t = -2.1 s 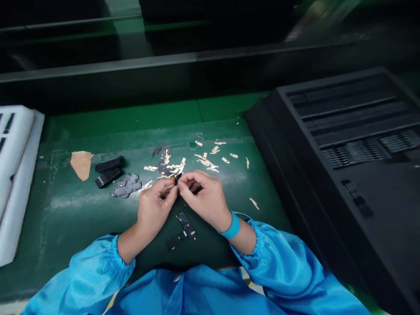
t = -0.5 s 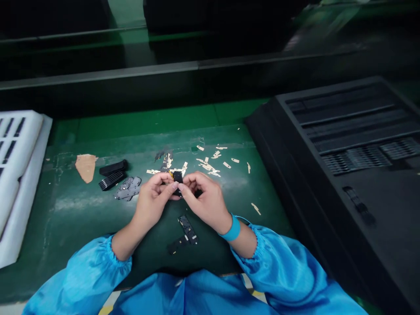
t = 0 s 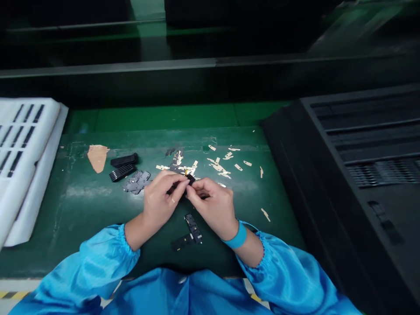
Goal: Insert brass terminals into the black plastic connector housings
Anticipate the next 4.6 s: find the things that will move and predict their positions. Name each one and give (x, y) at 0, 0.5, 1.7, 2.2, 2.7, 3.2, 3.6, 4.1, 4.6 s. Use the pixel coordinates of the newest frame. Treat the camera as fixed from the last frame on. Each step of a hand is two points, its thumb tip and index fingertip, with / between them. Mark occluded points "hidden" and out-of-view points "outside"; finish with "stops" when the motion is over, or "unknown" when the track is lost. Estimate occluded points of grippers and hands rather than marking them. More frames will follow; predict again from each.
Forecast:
black plastic connector housing: (186, 181) (187, 181) (187, 184) (191, 187) (190, 192) (190, 189) (193, 191) stops
left hand: (185, 181)/(186, 181) (185, 180)/(186, 179) (187, 178)/(184, 178) (190, 184)/(189, 180) (191, 183)/(190, 180) (191, 180)/(190, 179) (193, 181)/(194, 182) stops
right hand: (189, 186)/(189, 192) (188, 186)/(188, 191) (192, 183)/(192, 187) (196, 182)/(195, 182) (195, 180)/(193, 182) (194, 177)/(194, 179) (192, 180)/(194, 181) (198, 174)/(193, 174) (196, 176)/(195, 180)

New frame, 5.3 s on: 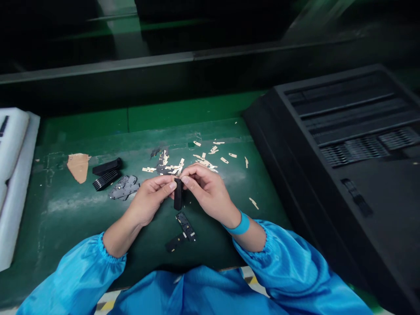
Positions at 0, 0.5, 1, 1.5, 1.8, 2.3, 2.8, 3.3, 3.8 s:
black plastic connector housing: (178, 193) (179, 194) (171, 184) (175, 182) (179, 185) (171, 189) stops
left hand: (178, 183)/(182, 184) (180, 186)/(184, 183) (167, 175)/(164, 170) (172, 185)/(172, 179) (175, 190)/(180, 186) (172, 180)/(173, 178) stops
right hand: (182, 177)/(181, 181) (182, 175)/(185, 173) (178, 187)/(178, 190) (186, 179)/(181, 178) (185, 182)/(181, 187) (182, 181)/(177, 178) (184, 183)/(183, 187) stops

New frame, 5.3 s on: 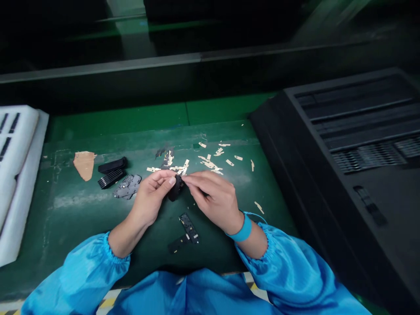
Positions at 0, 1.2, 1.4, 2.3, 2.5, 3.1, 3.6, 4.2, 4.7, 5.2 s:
black plastic connector housing: (176, 188) (177, 182) (178, 182) (179, 183) (178, 181) (182, 184) (180, 178) (180, 182) (182, 181) (185, 182)
left hand: (177, 179)/(176, 176) (181, 188)/(182, 186) (179, 188)/(183, 181) (181, 189)/(183, 181) (180, 187)/(182, 179) (181, 190)/(187, 178) (180, 183)/(179, 177) (183, 186)/(182, 181) (183, 186)/(182, 177) (185, 184)/(185, 182)
right hand: (191, 182)/(180, 181) (185, 185)/(181, 186) (185, 183)/(181, 185) (187, 187)/(188, 188) (186, 183)/(183, 184) (189, 188)/(190, 189) (186, 178)/(186, 175) (185, 180)/(179, 174) (185, 180)/(184, 172) (182, 181)/(184, 179)

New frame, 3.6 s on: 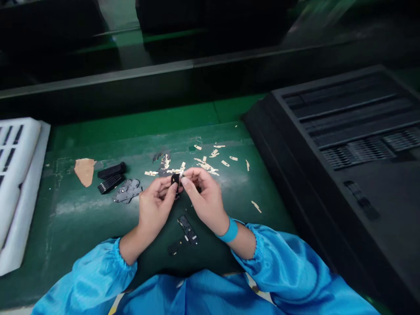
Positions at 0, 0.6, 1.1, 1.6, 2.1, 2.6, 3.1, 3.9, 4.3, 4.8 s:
black plastic connector housing: (176, 181) (177, 184) (178, 183) (181, 185) (179, 185) (178, 186) (174, 184) (174, 186) (180, 184) (179, 195)
left hand: (176, 186)/(176, 180) (179, 189)/(178, 184) (179, 188)/(179, 180) (181, 187)/(181, 185) (178, 190)/(179, 183) (174, 183)/(169, 178) (170, 180)/(172, 172) (168, 179)/(172, 176) (163, 175)/(171, 175) (170, 200)/(171, 187)
right hand: (182, 181)/(182, 178) (181, 182)/(175, 177) (181, 182)/(180, 175) (179, 184)/(180, 181) (179, 185)/(180, 182) (178, 190)/(171, 180) (179, 188)/(173, 185) (180, 189)/(169, 186) (182, 184)/(175, 183) (186, 204)/(185, 197)

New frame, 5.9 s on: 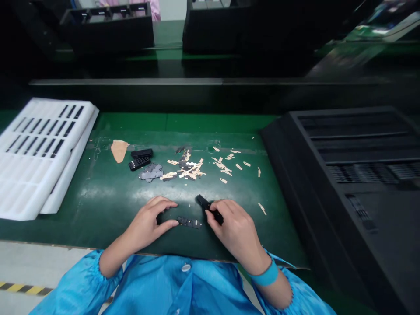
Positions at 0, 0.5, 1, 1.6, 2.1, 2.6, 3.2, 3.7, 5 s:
black plastic connector housing: (207, 207) (206, 206) (219, 214) (214, 207) (201, 215) stops
black housing with brass contacts: (188, 222) (191, 220) (200, 217) (203, 213) (190, 214) stops
black housing with brass contacts: hidden hidden (207, 209) (209, 212) (196, 213) stops
small black and brass terminal strip: hidden hidden hidden hidden hidden hidden (176, 136) (178, 132) (206, 162)
left hand: (178, 220)/(179, 206) (186, 220)/(186, 215) (190, 216)/(199, 201) (194, 210)/(203, 191) (186, 189)/(186, 186) (172, 142)/(171, 145) (173, 138)/(172, 140) (177, 135)/(175, 138) (205, 168)/(207, 172)
right hand: (211, 210)/(210, 213) (217, 213)/(211, 209) (224, 217)/(222, 218) (226, 216)/(219, 212) (201, 223)/(200, 208) (200, 173)/(200, 177) (203, 170)/(202, 175) (208, 165)/(207, 170) (212, 166)/(206, 165)

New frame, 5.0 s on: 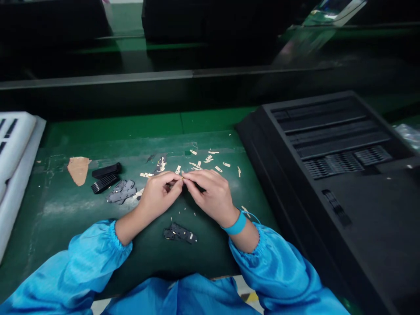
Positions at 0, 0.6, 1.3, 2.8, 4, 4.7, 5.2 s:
small black and brass terminal strip: (182, 176) (185, 180) (185, 174) (185, 180) (189, 180) (188, 180) (191, 178)
grey-black flat connector housing: (122, 194) (122, 194) (122, 194) (122, 194) (122, 194) (125, 194) (175, 184)
left hand: (181, 182)/(184, 186) (181, 184)/(182, 189) (188, 181)/(184, 180) (183, 181)/(181, 181) (176, 192)/(186, 188) (121, 199)/(119, 195) (174, 190)/(170, 185)
right hand: (188, 180)/(181, 179) (191, 181)/(184, 185) (191, 179)/(186, 179) (193, 182)/(188, 180) (195, 177)/(193, 187) (185, 184)/(190, 192) (189, 183)/(192, 190)

